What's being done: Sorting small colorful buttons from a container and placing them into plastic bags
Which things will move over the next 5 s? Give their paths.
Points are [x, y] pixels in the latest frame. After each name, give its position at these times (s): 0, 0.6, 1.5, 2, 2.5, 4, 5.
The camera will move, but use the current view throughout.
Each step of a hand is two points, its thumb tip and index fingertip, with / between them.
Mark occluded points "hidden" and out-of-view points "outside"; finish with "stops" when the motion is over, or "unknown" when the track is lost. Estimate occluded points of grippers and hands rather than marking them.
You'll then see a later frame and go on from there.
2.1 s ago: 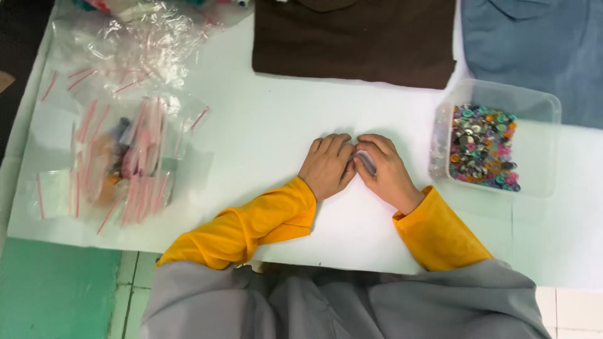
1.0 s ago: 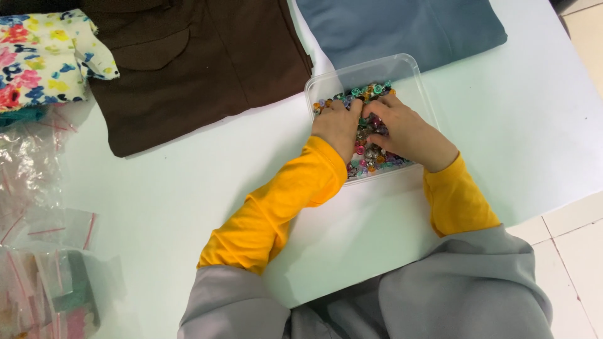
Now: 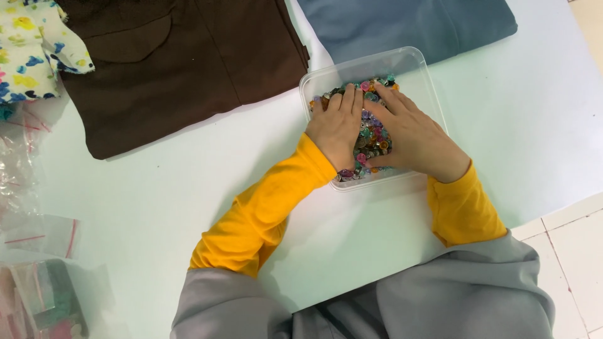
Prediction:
left hand: [346, 163]/[358, 92] [357, 104]/[367, 95] [358, 105]/[359, 83] [347, 135]/[348, 124] [365, 141]/[365, 102] [343, 126]/[346, 122] [357, 100]/[365, 93]
right hand: [370, 167]/[361, 104] [379, 109]/[370, 97] [395, 103]/[372, 96] [375, 143]/[373, 131] [381, 112]/[373, 105] [367, 162]/[365, 134] [383, 110]/[370, 95]

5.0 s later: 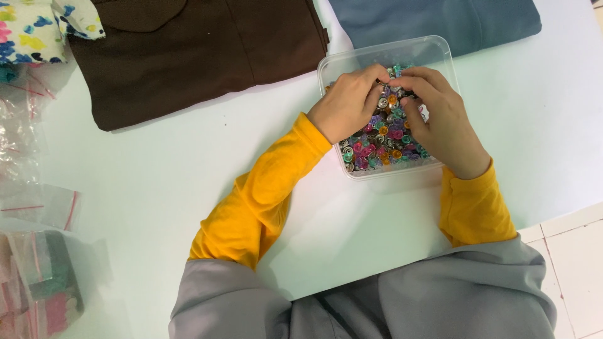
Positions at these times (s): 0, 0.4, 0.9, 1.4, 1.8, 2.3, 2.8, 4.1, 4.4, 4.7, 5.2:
left hand: [379, 87]/[387, 80] [363, 104]/[370, 90] [354, 103]/[359, 113] [358, 106]/[377, 77] [359, 107]/[368, 103] [358, 98]/[374, 81] [363, 105]/[365, 108] [224, 157]/[222, 151] [227, 161]/[221, 148] [224, 160]/[220, 148] [229, 170]/[220, 152]
right hand: [405, 99]/[394, 82] [395, 119]/[390, 100] [400, 109]/[391, 102] [403, 106]/[392, 83] [392, 121]/[385, 98] [397, 114]/[388, 104] [394, 106]/[389, 97] [248, 147]/[239, 144] [246, 150]/[238, 140] [247, 150]/[238, 140] [256, 189]/[244, 177]

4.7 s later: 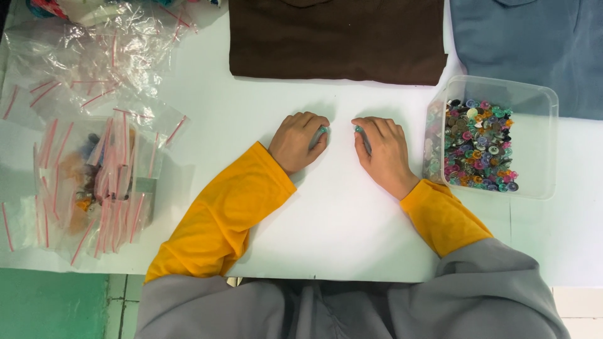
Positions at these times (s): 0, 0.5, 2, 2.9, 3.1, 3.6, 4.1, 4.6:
translucent teal button: hidden hidden hidden hidden hidden hidden [505, 117] [369, 122]
translucent teal button: hidden hidden hidden hidden hidden [503, 125] [528, 121] [418, 124]
left hand: [325, 136]/[327, 124] [343, 143]/[347, 124] [469, 127]/[487, 100] [449, 142]/[453, 138] [450, 140]/[467, 127] [467, 122]/[468, 132] [496, 120]/[505, 108] [369, 129]/[371, 117]
right hand: [356, 132]/[353, 121] [371, 164]/[370, 149] [523, 126]/[519, 102] [497, 137]/[488, 124] [502, 131]/[494, 120] [509, 126]/[507, 120] [534, 124]/[534, 115] [389, 205]/[385, 206]

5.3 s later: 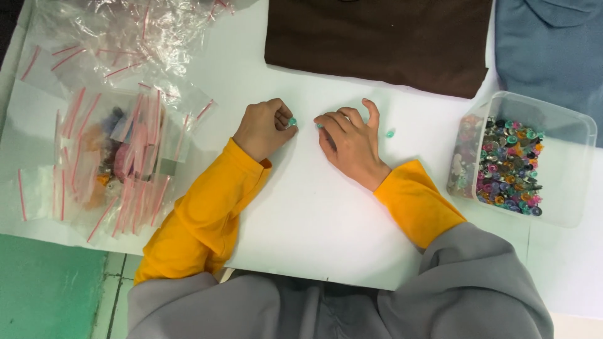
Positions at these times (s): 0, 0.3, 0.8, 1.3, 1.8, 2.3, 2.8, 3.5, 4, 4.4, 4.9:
left hand: [293, 130]/[288, 120] [293, 125]/[289, 119] [288, 121]/[289, 112] [321, 131]/[317, 117] [327, 131]/[325, 116] [468, 180]/[486, 159] [476, 162]/[495, 138] [522, 142]/[522, 139] [522, 153]/[539, 131] [476, 154]/[487, 144] [495, 147]/[511, 136]
right hand: [320, 126]/[317, 122] [320, 128]/[322, 116] [350, 124]/[347, 117] [357, 131]/[362, 119] [359, 131]/[366, 117] [523, 173]/[513, 152] [482, 197]/[508, 151] [538, 159]/[544, 143] [566, 154]/[572, 141] [510, 183]/[516, 169] [525, 170]/[518, 147]

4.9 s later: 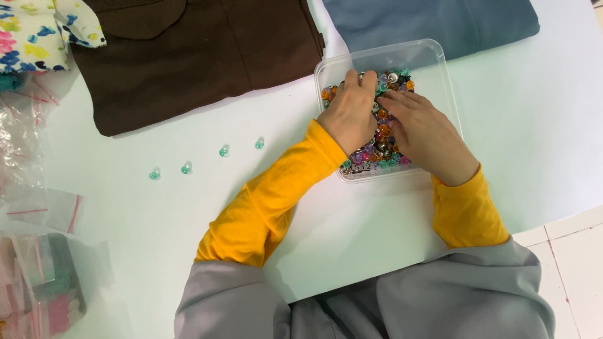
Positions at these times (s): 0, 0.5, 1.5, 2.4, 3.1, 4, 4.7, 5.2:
translucent teal button: hidden hidden hidden [281, 169] hidden [219, 161] [225, 157] [225, 157]
translucent teal button: hidden hidden [398, 103] hidden [253, 159] [254, 156] [263, 150] [263, 150]
left hand: [362, 110]/[369, 93] [343, 164]/[358, 152] [357, 111]/[358, 128] [285, 172]/[289, 165] [217, 171]/[217, 162] [228, 166]/[215, 149] [368, 140]/[377, 128] [358, 120]/[364, 117]
right hand: [394, 121]/[380, 101] [392, 117]/[385, 106] [400, 110]/[386, 97] [316, 229]/[312, 230] [256, 162]/[248, 156] [248, 162]/[242, 142] [400, 150]/[393, 111] [380, 151]/[376, 108]

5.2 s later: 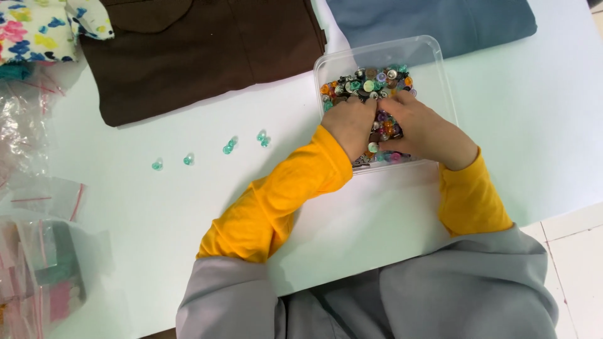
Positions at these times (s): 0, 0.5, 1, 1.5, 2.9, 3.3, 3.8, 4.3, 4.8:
translucent teal button: hidden hidden hidden hidden hidden hidden [167, 171] [154, 179] [157, 173]
translucent teal button: hidden hidden hidden hidden hidden hidden [231, 179] [187, 166] [183, 166]
left hand: [357, 119]/[363, 116] [373, 105]/[380, 96] [379, 89]/[379, 93] [373, 85]/[372, 95] [382, 90]/[376, 102] [372, 97]/[378, 92] [173, 177]/[160, 167] [160, 183]/[142, 168] [163, 173]/[158, 166]
right hand: [378, 149]/[374, 108] [391, 109]/[381, 88] [412, 99]/[387, 79] [411, 88]/[390, 67] [394, 96]/[394, 100] [390, 95]/[391, 107] [236, 182]/[221, 175] [189, 171]/[185, 160] [181, 170]/[180, 162]

